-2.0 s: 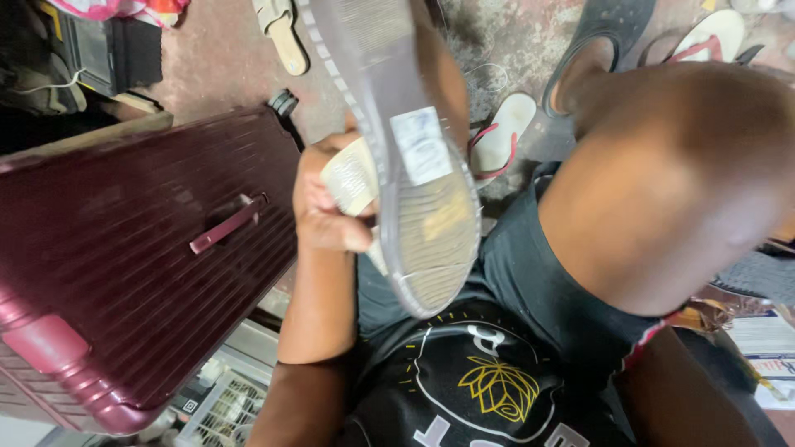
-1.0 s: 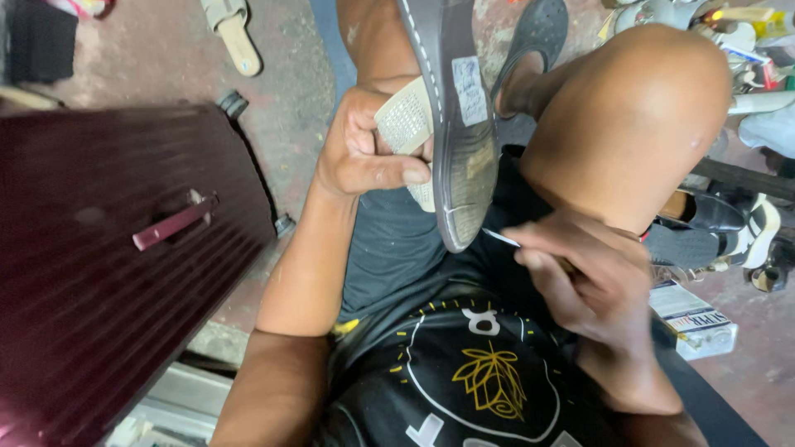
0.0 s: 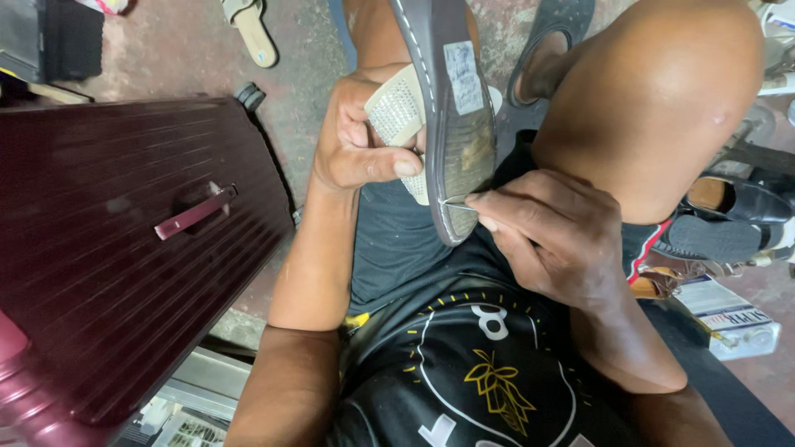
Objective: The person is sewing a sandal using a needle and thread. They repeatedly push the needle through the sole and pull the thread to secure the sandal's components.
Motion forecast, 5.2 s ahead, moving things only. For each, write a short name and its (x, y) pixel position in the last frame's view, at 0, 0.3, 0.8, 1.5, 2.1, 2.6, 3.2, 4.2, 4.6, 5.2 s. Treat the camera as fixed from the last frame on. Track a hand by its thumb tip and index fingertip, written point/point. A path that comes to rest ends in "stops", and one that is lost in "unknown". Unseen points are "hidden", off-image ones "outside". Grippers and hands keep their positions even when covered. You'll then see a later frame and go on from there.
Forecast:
grey-soled sandal with beige straps: (443, 106) (443, 105) (443, 115) (447, 118) (449, 108) (455, 113) (435, 79) (692, 75) (611, 93) (538, 107)
sewing awl needle: (476, 209) (486, 205) (509, 226) (507, 234) (524, 221) (519, 217) hidden hidden hidden (585, 176)
white thread: (455, 201) (456, 195) (454, 202) (453, 214) (462, 214) (468, 214) (608, 129) (540, 117) (491, 108) (735, 176)
left hand: (411, 168)/(410, 150) (412, 172)/(405, 155) (409, 174)/(407, 155) (420, 180)/(414, 162) (426, 172)/(422, 155) (433, 177)/(422, 159) (421, 152)/(425, 143) (510, 139)/(538, 37) (453, 88)/(383, 123) (508, 187)/(499, 138)
right hand: (485, 211)/(478, 197) (497, 212)/(490, 197) (488, 217)/(485, 204) (496, 238)/(490, 228) (519, 223)/(522, 212) (506, 226)/(503, 216) outside outside/(575, 107) (712, 192)/(545, 119) (557, 205)/(556, 109)

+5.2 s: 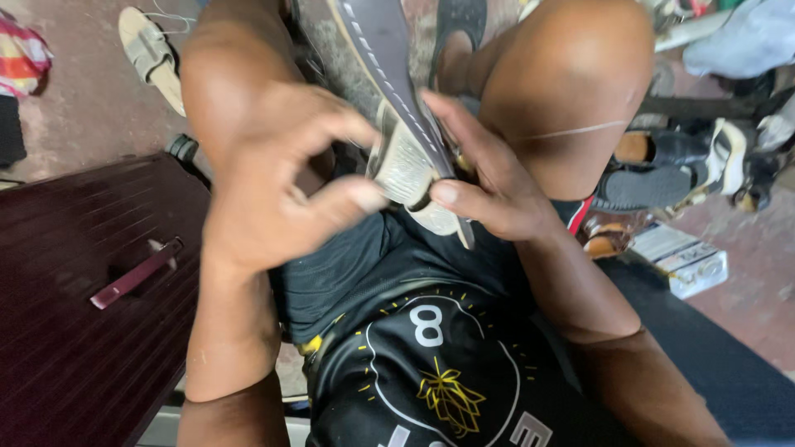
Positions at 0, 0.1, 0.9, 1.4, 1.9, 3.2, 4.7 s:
grey-soled sandal with beige straps: (400, 106) (400, 109) (381, 144) (366, 156) (365, 163) (390, 237) (397, 245)
sewing awl needle: (462, 161) (463, 165) (490, 173) hidden hidden hidden hidden
left hand: (378, 190)/(359, 145) (415, 224)/(404, 166) (400, 256)/(378, 221) (394, 274)/(371, 237) (396, 279)/(380, 244) (420, 319)/(403, 292) (435, 315)/(420, 281)
right hand: (439, 196)/(425, 103) (426, 199)/(427, 101) (466, 183)/(461, 111) (581, 213)/(565, 190) (471, 278)/(451, 259) (486, 340)/(444, 290) (462, 308)/(461, 306)

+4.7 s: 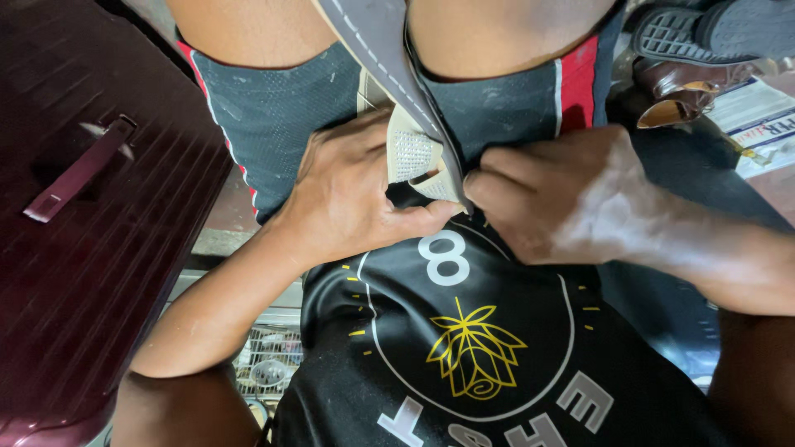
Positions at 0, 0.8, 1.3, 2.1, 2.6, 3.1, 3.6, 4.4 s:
grey-soled sandal with beige straps: (400, 93) (489, 39) (459, 83) (430, 121) (424, 116) (423, 97) (409, 99) (404, 95)
sewing awl needle: hidden (567, 164) (564, 195) hidden hidden hidden hidden hidden
white thread: hidden (418, 95) (416, 126) outside outside (496, 36) (496, 49) (459, 40)
left hand: (455, 203)/(435, 155) (406, 68)/outside (371, 26)/(379, 80) (456, 209)/(457, 210) (443, 199)/(456, 204) (451, 199)/(465, 200) (434, 191)/(457, 195) (436, 201)/(448, 198)
right hand: (493, 191)/(492, 189) (578, 164)/(565, 156) (555, 198)/(542, 186) (568, 228)/(535, 205) (566, 228)/(528, 198) (527, 232)/(509, 203) (527, 220)/(508, 197) (539, 218)/(517, 195)

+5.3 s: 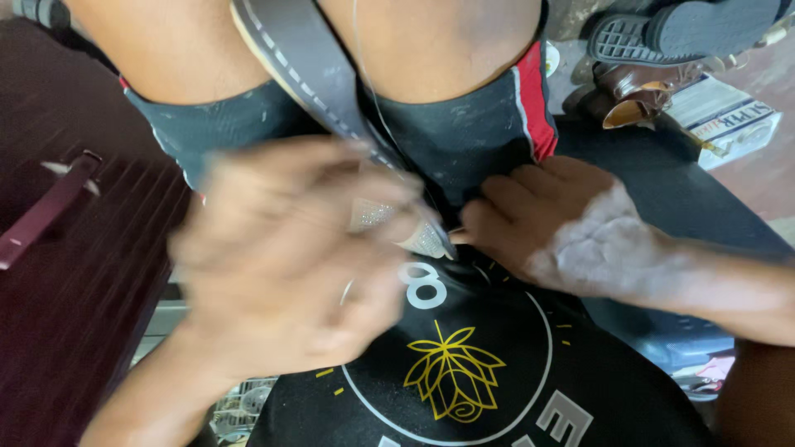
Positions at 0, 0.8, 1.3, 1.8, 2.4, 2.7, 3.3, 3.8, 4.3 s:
grey-soled sandal with beige straps: (348, 124) (340, 122) (343, 107) (331, 113) (333, 109) (335, 114) (335, 120) stops
sewing awl needle: (457, 230) (466, 229) (499, 219) (515, 230) (527, 194) (524, 200) (509, 202) (514, 194) (519, 188)
white thread: (366, 81) (431, 238) (379, 105) (450, 223) (459, 222) stops
left hand: (415, 236)/(411, 203) (440, 278)/(409, 240) (462, 272)/(465, 206) (424, 222)/(437, 188) (448, 246)/(441, 228) (440, 239)/(430, 234) (438, 259)/(431, 231) (417, 240)/(417, 243) (434, 250)/(422, 238)
right hand: (479, 235)/(492, 222) (475, 236)/(530, 202) (493, 222)/(551, 204) (475, 249)/(478, 199) (476, 221)/(474, 216) (481, 227)/(482, 220) (472, 228)/(473, 222) (483, 224)/(482, 219) (477, 225)/(490, 220)

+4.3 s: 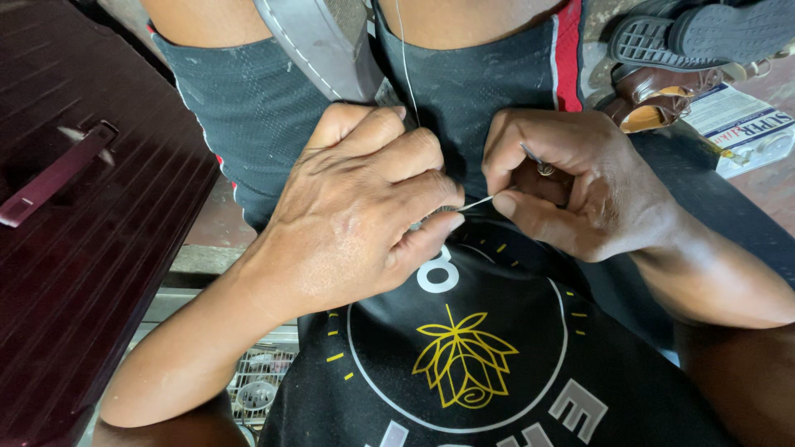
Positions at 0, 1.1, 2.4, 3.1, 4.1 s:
grey-soled sandal with beige straps: (352, 82) (352, 84) (358, 88) (365, 91) (381, 112)
sewing awl needle: (542, 165) (538, 156) (508, 188) (512, 177) (560, 221)
white thread: (477, 202) (477, 193) (475, 188) (432, 143) (491, 247)
left hand: (453, 223)/(441, 209) (449, 220)/(449, 197) (454, 208)/(445, 195) (444, 236)/(450, 227) (461, 248)/(505, 165)
right hand: (496, 205)/(511, 197) (494, 177)/(512, 179) (450, 216)/(471, 182) (461, 194)/(465, 160) (548, 269)/(535, 267)

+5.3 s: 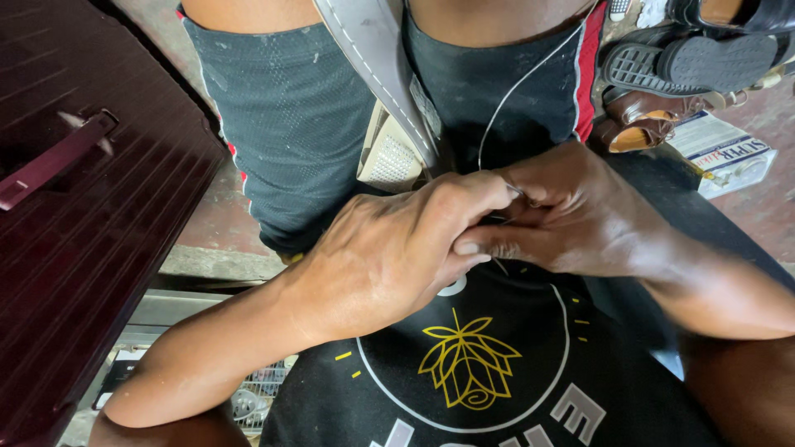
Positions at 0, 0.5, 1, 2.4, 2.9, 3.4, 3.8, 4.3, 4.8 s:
grey-soled sandal with beige straps: (397, 106) (403, 109) (397, 112) (424, 109) (435, 110) (400, 129) (388, 126) (385, 123) (388, 129)
sewing awl needle: (527, 199) (614, 117) hidden (541, 196) (559, 197) (530, 209) (516, 223) (509, 216) (509, 222)
white thread: (487, 137) (516, 167) hidden (515, 192) (401, 164) (388, 176) (350, 172) (282, 155) (494, 215)
left hand: (480, 257)/(484, 190) (484, 259)/(438, 210) (483, 248)/(464, 156) (374, 139)/(361, 136) (375, 152)/(360, 117) (362, 154)/(365, 157) (328, 161)/(241, 172) (133, 73)/(123, 74) (398, 212)/(392, 175)
right hand: (475, 249)/(466, 224) (599, 106)/(625, 96) unknown

